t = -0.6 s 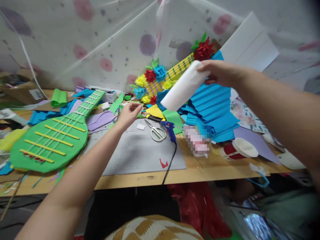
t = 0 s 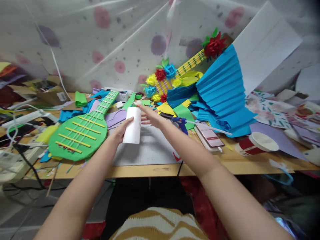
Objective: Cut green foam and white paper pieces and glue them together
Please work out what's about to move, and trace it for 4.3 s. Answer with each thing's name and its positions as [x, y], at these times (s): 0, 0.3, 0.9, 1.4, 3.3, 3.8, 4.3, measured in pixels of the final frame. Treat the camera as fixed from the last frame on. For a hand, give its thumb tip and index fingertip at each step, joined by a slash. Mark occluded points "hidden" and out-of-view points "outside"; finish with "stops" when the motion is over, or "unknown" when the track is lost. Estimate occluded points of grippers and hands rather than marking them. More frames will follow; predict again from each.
curled white paper stack: [133, 125] [141, 130] [143, 129] [142, 128] [221, 112] [224, 113] hidden
left hand: [134, 118]/[140, 122] [140, 123]/[142, 124] [137, 122]/[139, 123] [133, 119]/[136, 122] [143, 118]/[141, 117] [147, 126]/[145, 123] [152, 132]/[146, 123]
right hand: [138, 107]/[136, 112] [138, 125]/[141, 123] [151, 115]/[150, 115] [152, 115]/[153, 119] [227, 118]/[232, 109] [222, 120]/[230, 110] unknown

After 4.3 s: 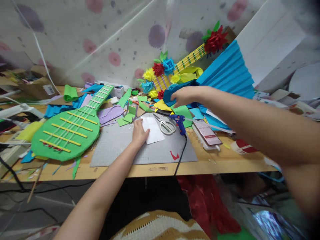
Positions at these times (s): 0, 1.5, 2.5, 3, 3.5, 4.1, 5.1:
small white paper sheet: [153, 130] [141, 131] [142, 128] [141, 128] [140, 125] [144, 127] [145, 128]
left hand: [148, 129]/[142, 120] [132, 128]/[140, 124] [131, 129]/[135, 130] [132, 128]/[135, 115] [134, 125]/[127, 112] [137, 124]/[130, 112] [129, 136]/[135, 135]

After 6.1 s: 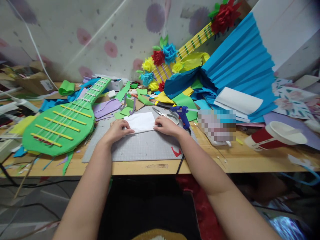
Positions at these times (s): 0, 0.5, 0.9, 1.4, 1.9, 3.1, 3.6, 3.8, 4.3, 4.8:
small white paper sheet: [141, 123] [141, 126] [145, 118] [145, 119] stops
left hand: [134, 130]/[130, 132] [130, 125]/[125, 118] [133, 116]/[131, 110] [141, 130]/[138, 128] [139, 127]/[138, 127] [135, 125]/[133, 122] [134, 126]/[133, 123] [134, 127]/[133, 124] [133, 129]/[132, 125] [135, 128]/[143, 129]
right hand: [155, 128]/[155, 128] [154, 130]/[155, 129] [156, 124]/[157, 124] [157, 127]/[158, 126] [154, 126]/[157, 125] [153, 124]/[158, 125] [153, 123]/[158, 125] [152, 123]/[157, 124] [152, 125]/[157, 124] [155, 124]/[158, 122]

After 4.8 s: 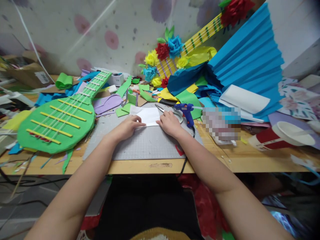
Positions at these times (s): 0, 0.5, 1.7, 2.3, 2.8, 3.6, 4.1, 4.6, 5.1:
left hand: [137, 125]/[146, 126] [146, 133]/[150, 126] [146, 125]/[148, 127] [140, 125]/[135, 126] [140, 126]/[135, 127] [140, 126]/[142, 123] [148, 125]/[145, 126] [142, 125]/[138, 122] [135, 127]/[133, 125]
right hand: [157, 121]/[160, 119] [157, 121]/[160, 118] [153, 120]/[153, 120] [150, 121]/[151, 122] [150, 123]/[152, 123] [150, 124]/[152, 120] [150, 124]/[151, 120] [153, 124]/[151, 114] [157, 123]/[155, 113]

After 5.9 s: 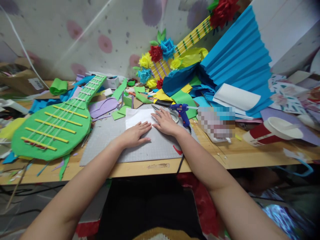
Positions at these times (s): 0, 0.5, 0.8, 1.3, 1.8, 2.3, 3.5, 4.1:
white-handled scissors: [169, 115] [169, 115] [169, 115] [169, 115] [169, 115] [163, 121] [167, 114] [169, 134]
left hand: [151, 139]/[154, 127] [151, 142]/[154, 128] [151, 141]/[154, 127] [142, 144]/[146, 128] [143, 144]/[146, 128] [144, 138]/[145, 123] [150, 125]/[148, 123] [140, 131]/[140, 123]
right hand: [154, 124]/[152, 114] [158, 117]/[154, 114] [153, 123]/[153, 118] [153, 123]/[152, 117] [155, 122]/[151, 116] [166, 121]/[163, 116] [165, 117]/[166, 112] [163, 134]/[168, 125]

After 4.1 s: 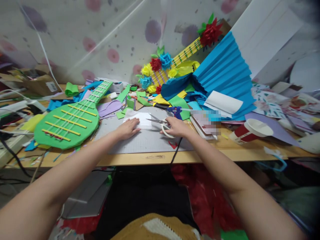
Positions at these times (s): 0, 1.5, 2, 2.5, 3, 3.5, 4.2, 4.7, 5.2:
small white paper sheet: [140, 120] [147, 104] [143, 106] [142, 106] [143, 109] [143, 111] stops
white-handled scissors: [164, 127] [162, 112] [163, 115] [165, 119] [168, 122] [162, 123] stops
left hand: [141, 129]/[140, 122] [133, 98]/[141, 102] [145, 116]/[141, 114] [145, 115]/[141, 113] [145, 115]/[143, 114] [144, 117]/[143, 115] stops
right hand: [160, 132]/[165, 124] [153, 110]/[156, 109] unknown

